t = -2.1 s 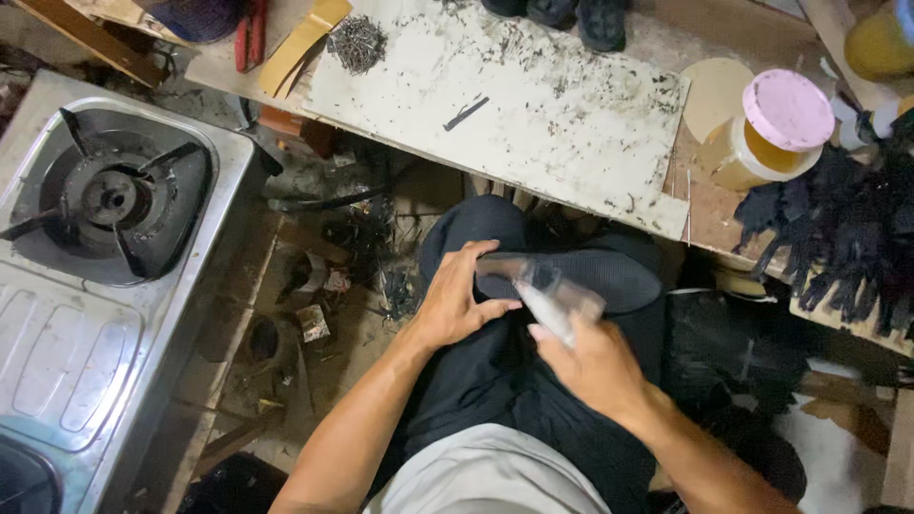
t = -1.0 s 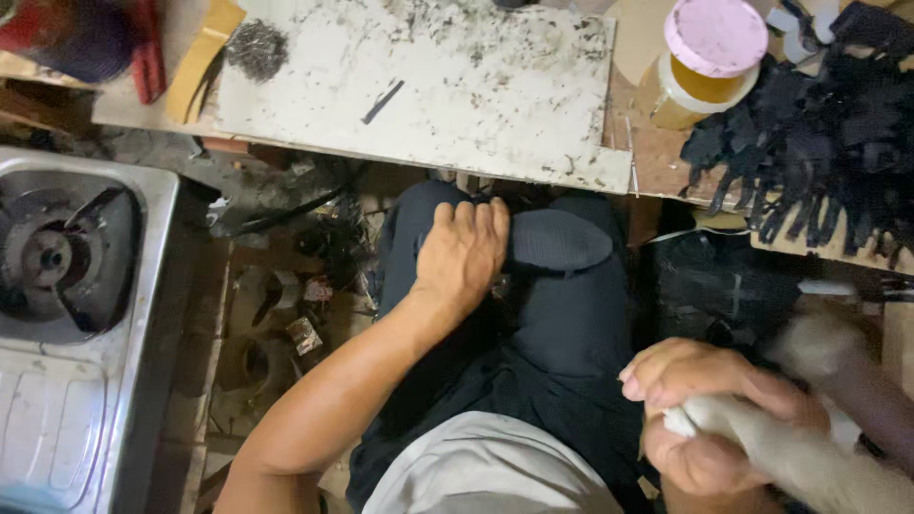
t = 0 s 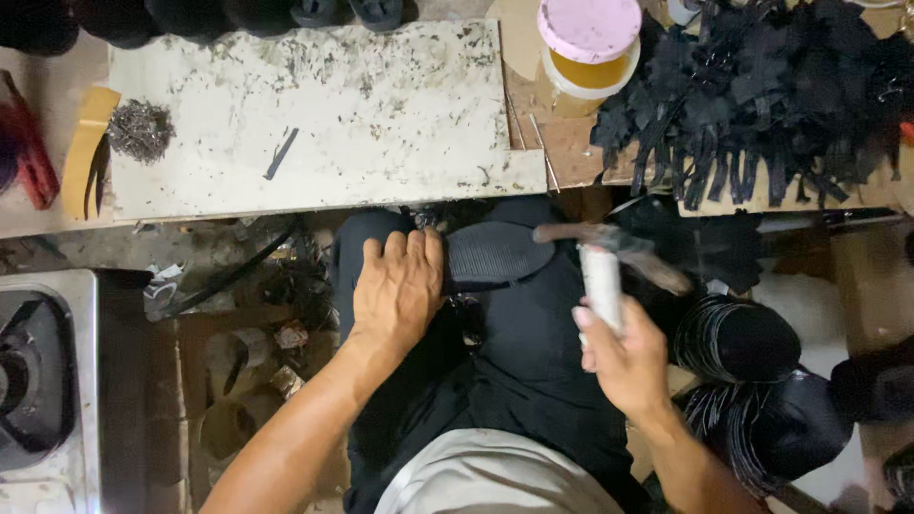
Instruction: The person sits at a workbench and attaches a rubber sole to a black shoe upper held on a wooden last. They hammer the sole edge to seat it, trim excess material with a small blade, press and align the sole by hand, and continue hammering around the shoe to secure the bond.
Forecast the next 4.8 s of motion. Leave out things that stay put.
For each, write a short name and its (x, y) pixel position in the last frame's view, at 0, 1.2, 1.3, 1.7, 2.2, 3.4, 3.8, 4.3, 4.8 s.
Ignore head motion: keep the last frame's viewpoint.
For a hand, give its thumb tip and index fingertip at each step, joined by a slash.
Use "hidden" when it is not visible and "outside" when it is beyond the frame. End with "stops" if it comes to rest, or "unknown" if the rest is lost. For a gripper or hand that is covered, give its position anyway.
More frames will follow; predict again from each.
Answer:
hammer with white wrapped handle: (600, 274) (533, 140) (503, 119) (468, 116) (480, 129) stops
black shoe on pale wooden last: (468, 256) (427, 273) (414, 295) (414, 317) (465, 337) (477, 356) (484, 343) (488, 328) (507, 357)
left hand: (428, 272)/(425, 230) (434, 336)/(399, 253) (429, 352)/(399, 271) (420, 358)/(410, 289) (391, 323)/(394, 274) (348, 297)/(375, 288) (359, 294)/(385, 278) (381, 292)/(415, 300) (401, 285)/(424, 281)
right hand: (576, 316)/(578, 314) (537, 183)/(550, 136) (521, 168)/(523, 116) (484, 181)/(482, 136) (511, 383)/(507, 328) (526, 416)/(534, 345) (547, 402)/(555, 313) (590, 353)/(550, 343) (561, 400)/(527, 312)

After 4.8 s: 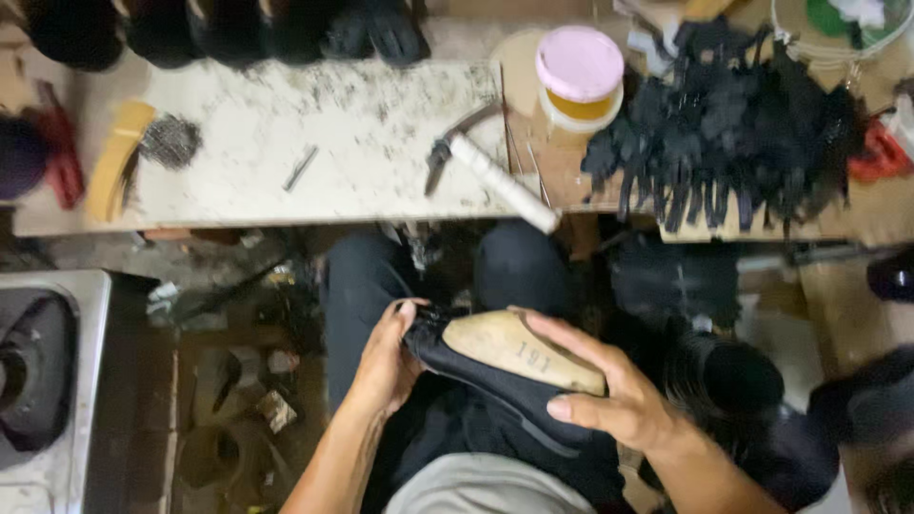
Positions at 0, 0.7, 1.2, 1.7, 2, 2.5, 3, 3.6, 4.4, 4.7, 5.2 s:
black shoe on pale wooden last: (507, 371) outside outside outside outside hidden hidden hidden hidden hidden hidden
black shoe upper on tan wooden last: hidden hidden outside outside outside (506, 342) (448, 355) (453, 345) (438, 367) (470, 370) (456, 369)
black rubber sole: (400, 31) (400, 31) (400, 31) (400, 31) (400, 31) (400, 31) (400, 31) outside (550, 339) (539, 325) (532, 383)
left hand: (406, 302)/(427, 301) (402, 291)/(403, 276) (402, 287)/(405, 274) (411, 287)/(415, 278) (416, 286)/(418, 278) (402, 326)/(419, 240) (439, 319)/(432, 289) (446, 312)/(438, 287) (406, 325)/(412, 302) (436, 339)/(418, 303) (386, 331)/(422, 305)
right hand: (561, 407)/(527, 325) outside unknown

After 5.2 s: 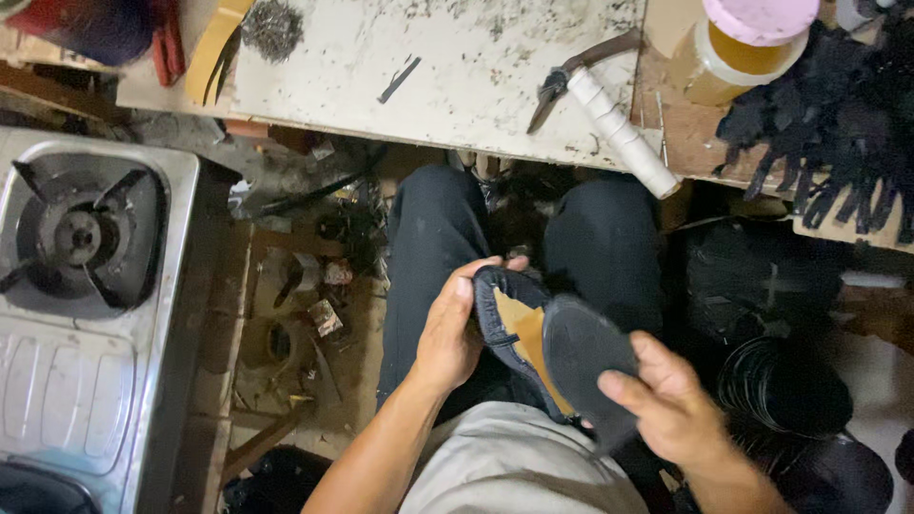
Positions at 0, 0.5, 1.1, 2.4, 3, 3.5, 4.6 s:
black shoe upper on tan wooden last: (523, 336) (524, 312) (523, 341) (477, 366) (483, 379) (489, 381) (500, 380)
black rubber sole: (588, 364) (572, 389) (555, 360) (476, 409) (468, 413) (482, 410) (483, 421)
left hand: (460, 282)/(499, 261) (474, 285)/(511, 256) (491, 311)/(518, 270) (430, 391)/(430, 368) (415, 390)/(414, 370) (448, 402)/(454, 366) (450, 394)/(450, 374)
right hand: (609, 379)/(595, 355) (584, 385)/(574, 367) (569, 366)/(567, 357) (491, 422)/(498, 403) (522, 433)/(537, 432) (525, 419)/(537, 422) (535, 414)/(536, 401)

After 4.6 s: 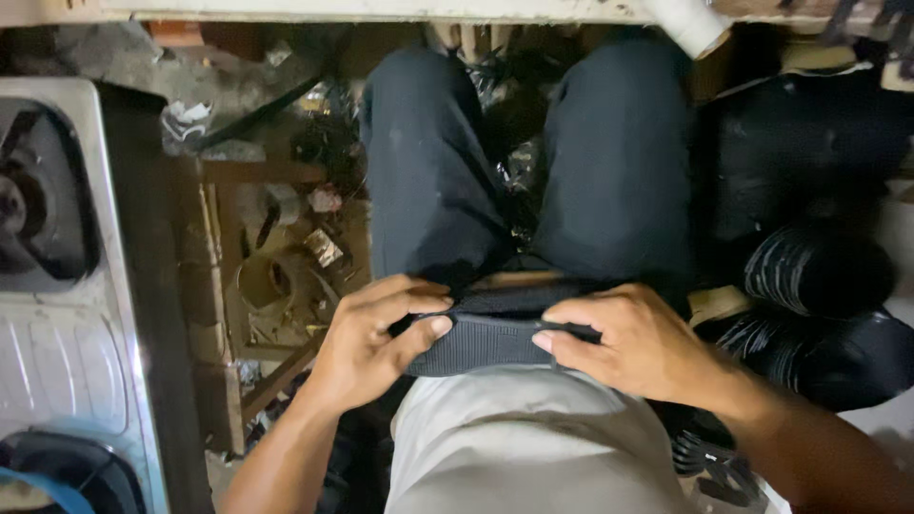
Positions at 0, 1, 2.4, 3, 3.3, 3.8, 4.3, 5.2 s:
black shoe upper on tan wooden last: (503, 300) (535, 204) (552, 148) (552, 171) (551, 191) (542, 227) (540, 237) (544, 264)
black rubber sole: (486, 347) (517, 265) (536, 230) (541, 237) (548, 262) (538, 299) (544, 287) (543, 309)
left hand: (444, 322)/(443, 299) (494, 273)/(472, 255) (537, 181)/(515, 155) (546, 183)/(538, 108) (552, 239)/(551, 153) (545, 258)/(523, 215) (547, 283)/(528, 221) (539, 296)/(534, 255)
right hand: (544, 335)/(546, 318) (554, 237)/(561, 214) (569, 199)/(589, 167) (573, 189)/(585, 158) (576, 237)/(597, 199) (560, 270)/(584, 232) (562, 292)/(589, 255) (550, 296)/(571, 267)

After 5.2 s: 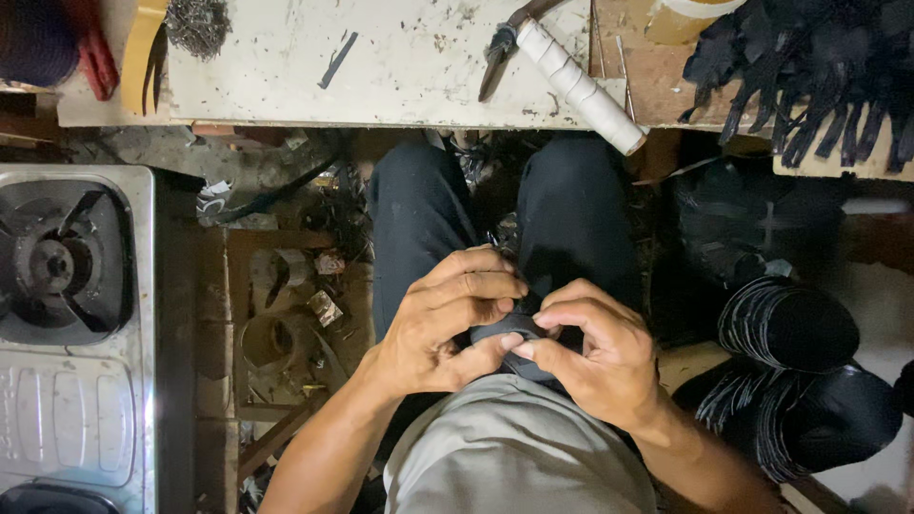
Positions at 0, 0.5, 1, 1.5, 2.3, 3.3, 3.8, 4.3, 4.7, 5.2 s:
black shoe upper on tan wooden last: (517, 317) (500, 314) (455, 349) (453, 355) (466, 354) (473, 357) (512, 361) (511, 361) (520, 367) (518, 379)
black rubber sole: (517, 354) (503, 350) (453, 383) (453, 393) (469, 390) (473, 391) (512, 383) (519, 382) (528, 392) (526, 406)
left hand: (512, 342)/(506, 309) (498, 338)/(484, 317) (425, 384)/(415, 369) (432, 393)/(419, 377) (441, 393)/(421, 381) (443, 416)/(441, 376) (510, 397)/(523, 323) (520, 396)/(517, 329) (514, 408)/(515, 347) (511, 425)/(518, 363)
right hand: (525, 345)/(540, 319) (503, 344)/(524, 319) (486, 385)/(485, 371) (477, 385)/(485, 388) (505, 390)/(513, 370) (513, 384)/(523, 349) (526, 380)/(537, 372) (521, 373)/(534, 354) (549, 393)/(559, 371) (556, 408)/(561, 375)

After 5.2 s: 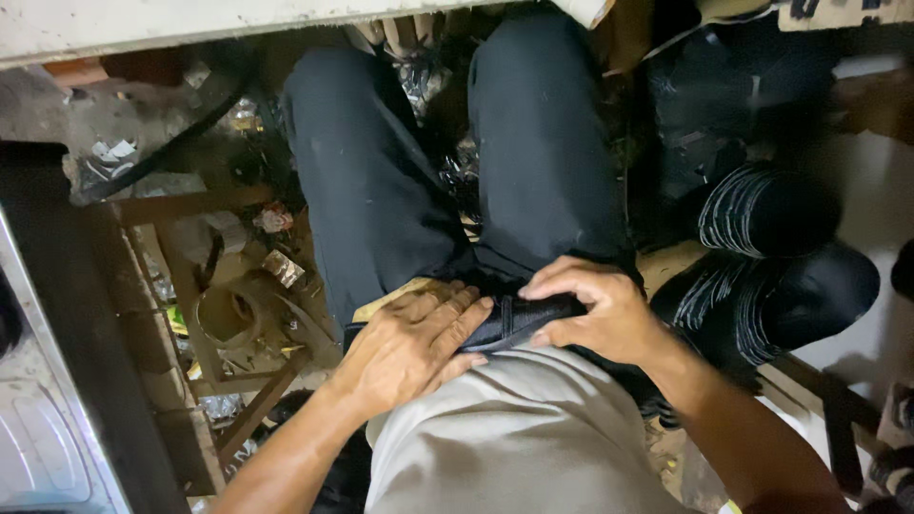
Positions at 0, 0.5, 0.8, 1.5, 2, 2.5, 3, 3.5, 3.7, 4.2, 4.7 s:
black shoe upper on tan wooden last: (488, 313) (480, 317) (471, 316) (479, 229) (505, 243) (484, 252) (481, 250) (485, 255) (481, 267) (444, 238) (450, 276)
black rubber sole: (500, 341) (488, 343) (480, 340) (436, 229) (461, 246) (436, 249) (437, 248) (442, 257) (445, 268) (442, 281) (455, 317)
left hand: (484, 365)/(484, 297) (484, 359)/(485, 295) (482, 355)/(482, 292) (405, 206)/(440, 177) (438, 260)/(422, 188) (425, 253)/(414, 180) (452, 307)/(431, 187) (406, 280)/(397, 164) (394, 248)/(393, 142) (439, 266)/(412, 220) (452, 319)/(431, 261)
right hand: (534, 336)/(536, 301) (512, 345)/(513, 306) (505, 339)/(514, 300) (504, 283)/(500, 206) (520, 275)/(501, 216) (511, 272)/(480, 237) (503, 295)/(500, 221) (510, 307)/(503, 231) (516, 295)/(498, 232) (464, 274)/(467, 227) (475, 301)/(489, 276)

